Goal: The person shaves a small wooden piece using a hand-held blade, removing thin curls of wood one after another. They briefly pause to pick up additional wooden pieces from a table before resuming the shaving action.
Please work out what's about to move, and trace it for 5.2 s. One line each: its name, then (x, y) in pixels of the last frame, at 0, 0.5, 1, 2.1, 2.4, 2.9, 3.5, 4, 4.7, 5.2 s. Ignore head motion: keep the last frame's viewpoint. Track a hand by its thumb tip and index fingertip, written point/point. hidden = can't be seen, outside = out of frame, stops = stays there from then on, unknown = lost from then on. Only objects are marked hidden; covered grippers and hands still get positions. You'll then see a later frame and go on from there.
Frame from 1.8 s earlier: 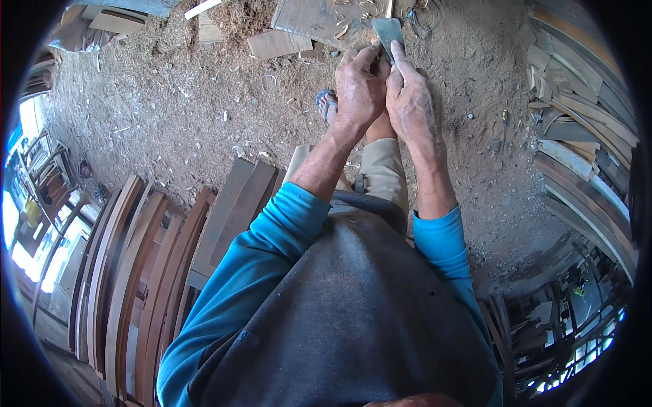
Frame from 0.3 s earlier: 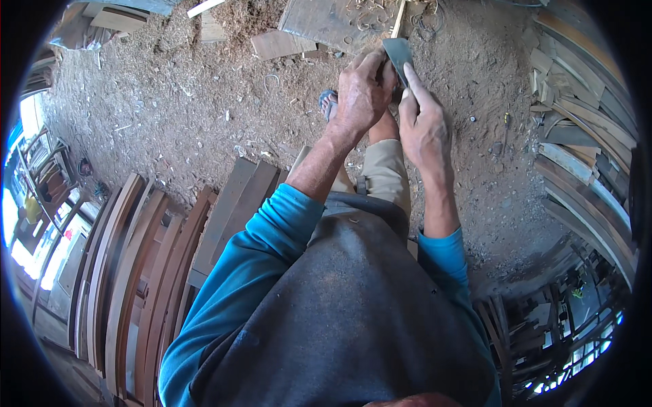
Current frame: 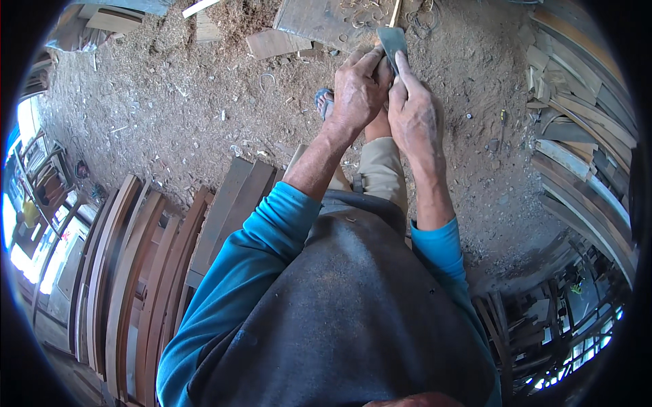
flat wide metal blade: (393, 42) (402, 30) (393, 37) (395, 25) (401, 9) (404, 34) (399, 47) (399, 40) (401, 36) (407, 15)
thin pale wooden stick: (393, 22) (394, 39) (395, 20) (389, 39) (390, 41) (401, 16) (397, 24) (400, 20) (400, 19) (396, 29)
right hand: (400, 78)/(400, 57) (405, 68)/(408, 46) (399, 70)/(404, 50) (400, 61)/(401, 42) (411, 41)/(411, 26) (409, 72)/(411, 49) (409, 83)/(407, 61) (407, 78)/(409, 59) (409, 72)/(409, 54) (421, 45)/(417, 30)

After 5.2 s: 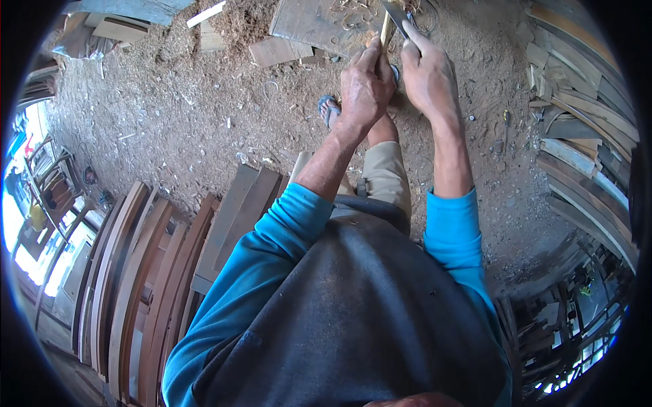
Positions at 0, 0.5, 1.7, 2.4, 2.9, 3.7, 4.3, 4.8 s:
flat wide metal blade: (395, 15) (387, 26) (390, 48) (392, 42) (397, 20) (393, 11) (394, 11) (394, 28)
thin pale wooden stick: (386, 30) (391, 10) (386, 27) (389, 23) (389, 33) (387, 28) (387, 34) (385, 37)
right hand: (410, 43)/(407, 29) (396, 60)/(397, 43) (399, 81)/(400, 60) (399, 73)/(400, 53) (404, 55)/(407, 39) (409, 37)/(409, 22) (400, 42)/(402, 28) (399, 60)/(400, 43)

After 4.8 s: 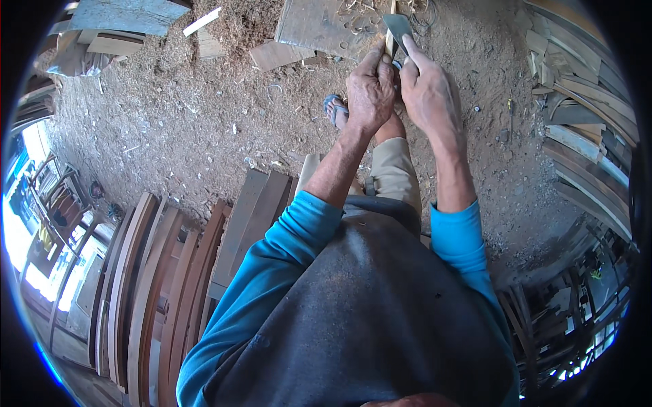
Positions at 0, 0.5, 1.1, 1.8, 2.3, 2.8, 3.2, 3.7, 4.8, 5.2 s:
flat wide metal blade: (399, 28) (410, 18) (395, 39) (401, 12) (396, 10) (394, 21) (400, 15) (397, 11) (396, 43) (391, 48)
thin pale wooden stick: (390, 38) (389, 29) (389, 21) (390, 31) (390, 31) (384, 34) (387, 31) (389, 31) (387, 45) (384, 27)
left hand: (386, 57)/(382, 43) (392, 53)/(381, 40) (387, 53)/(379, 40) (388, 53)/(381, 38) (390, 55)/(376, 35) (386, 53)/(377, 40) (389, 53)/(380, 42) (386, 55)/(378, 40) (378, 60)/(377, 56) (384, 50)/(380, 44)
right hand: (408, 62)/(406, 42) (420, 47)/(417, 32) (399, 76)/(402, 52) (403, 41)/(406, 27) (403, 39)/(403, 24) (406, 49)/(403, 33) (410, 45)/(405, 28) (409, 39)/(407, 21) (407, 78)/(405, 55) (407, 84)/(405, 59)

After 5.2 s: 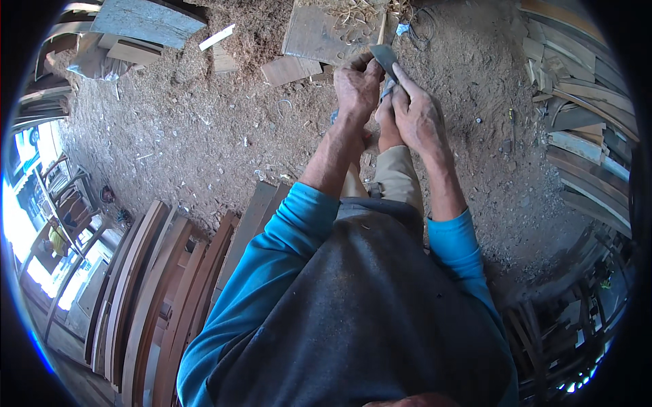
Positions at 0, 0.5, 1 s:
flat wide metal blade: (385, 57) (389, 45) (395, 35)
right hand: (400, 88)/(399, 67) (398, 72)/(398, 56) (403, 62)/(402, 45)

